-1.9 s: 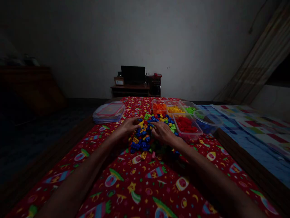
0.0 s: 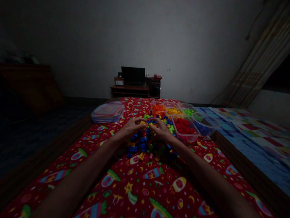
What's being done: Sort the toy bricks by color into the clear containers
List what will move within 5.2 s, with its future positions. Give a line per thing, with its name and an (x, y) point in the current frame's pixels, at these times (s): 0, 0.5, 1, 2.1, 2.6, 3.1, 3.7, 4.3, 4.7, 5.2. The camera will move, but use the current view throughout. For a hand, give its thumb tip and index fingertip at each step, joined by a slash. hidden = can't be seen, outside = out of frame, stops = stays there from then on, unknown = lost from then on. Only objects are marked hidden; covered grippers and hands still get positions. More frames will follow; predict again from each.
left hand: (147, 125)/(147, 122) (149, 124)/(146, 122) (146, 124)/(145, 122) (140, 128)/(143, 125) (143, 131)/(146, 129) (149, 128)/(147, 125) (152, 125)/(148, 122) (132, 123)/(134, 122) (135, 130)/(136, 130) (135, 130)/(136, 129)
right hand: (149, 127)/(148, 122) (153, 127)/(151, 124) (173, 105)/(174, 103) (153, 133)/(155, 135) (157, 132)/(154, 129) (152, 130)/(148, 125) (150, 130)/(147, 127) (171, 116)/(172, 116) (173, 104)/(174, 103) (153, 129)/(149, 130)

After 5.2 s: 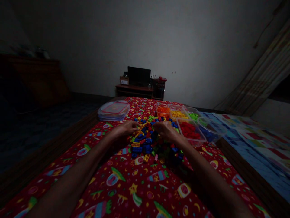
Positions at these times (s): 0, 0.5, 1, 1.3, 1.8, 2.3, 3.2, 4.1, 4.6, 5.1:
small bunch of yellow bricks: hidden hidden hidden hidden (157, 129) (160, 125) (172, 116) hidden hidden hidden
left hand: (140, 130)/(141, 129) (140, 130)/(140, 131) (151, 127)/(152, 120) (143, 124)/(143, 122) (146, 124)/(145, 124) (156, 129)/(156, 129) (142, 117)/(143, 116) (141, 124)/(143, 123) (139, 134)/(140, 132) (140, 135)/(141, 133)
right hand: (158, 130)/(154, 131) (158, 132)/(157, 135) (152, 133)/(148, 128) (158, 130)/(154, 129) (158, 128)/(155, 126) (155, 126)/(155, 126) (169, 116)/(170, 119) (172, 121)/(170, 124) (169, 132)/(167, 131) (163, 132)/(159, 131)

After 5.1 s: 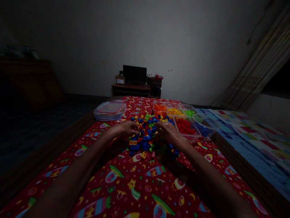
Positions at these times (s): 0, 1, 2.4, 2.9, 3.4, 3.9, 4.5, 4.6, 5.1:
blue toy brick: hidden hidden hidden hidden hidden (168, 184) (168, 184) (166, 174) (159, 135)
left hand: (137, 134)/(139, 132) (141, 129)/(143, 128) (155, 129)/(157, 127) (175, 166)/(179, 163) (155, 136)/(159, 132) (142, 127)/(144, 125) (179, 169)/(190, 167) (191, 203)/(204, 203) (159, 139)/(164, 136)
right hand: (160, 130)/(155, 129) (163, 132)/(159, 131) (176, 116)/(178, 118) (174, 116)/(172, 117) (169, 127)/(166, 128) (159, 132)/(154, 129) (167, 123)/(165, 119) (166, 123)/(164, 120) (162, 123)/(162, 125)

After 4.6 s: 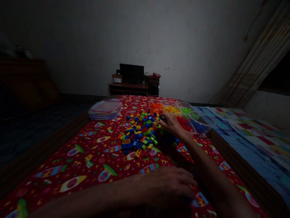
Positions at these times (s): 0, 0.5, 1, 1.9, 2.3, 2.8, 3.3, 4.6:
blue toy brick: (161, 171) (154, 133) (148, 128) (199, 112) hidden hidden hidden hidden
small bunch of blue bricks: hidden hidden hidden hidden hidden hidden (149, 131) (157, 121)
left hand: (183, 199)/(196, 199) (154, 137)/(159, 134) (148, 133)/(150, 127) (137, 127)/(138, 123) (129, 134)/(131, 132) (128, 142)/(133, 136) (136, 133)/(139, 130) (148, 124)/(150, 122)
right hand: (161, 121)/(160, 118) (157, 121)/(158, 123) (145, 135)/(141, 126) (196, 113)/(196, 109) (175, 111)/(173, 111) (135, 148)/(131, 143) (148, 132)/(146, 130) (156, 125)/(152, 120)

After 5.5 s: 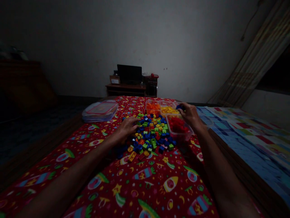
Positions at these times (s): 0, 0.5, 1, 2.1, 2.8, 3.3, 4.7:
small bunch of blue bricks: hidden hidden hidden (147, 124) (151, 126) (193, 107) hidden
left hand: (138, 125)/(142, 121) (143, 131)/(146, 130) (139, 131)/(142, 130) (147, 127)/(146, 124) (147, 130)/(151, 124) (144, 137)/(145, 134) unknown
right hand: (179, 110)/(177, 107) (187, 109)/(186, 108) (153, 137)/(152, 135) (147, 124)/(147, 125) (142, 126)/(143, 127) (187, 108)/(189, 107) (153, 138)/(150, 138)

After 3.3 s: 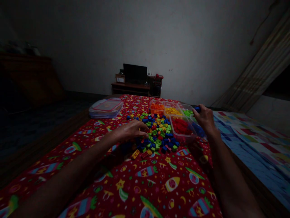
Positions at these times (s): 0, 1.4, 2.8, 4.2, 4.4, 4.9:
right hand: (192, 110)/(193, 109) (156, 137)/(154, 137) (154, 133)/(149, 130) (197, 114)/(198, 112) (190, 110)/(188, 110) (154, 137)/(149, 137)

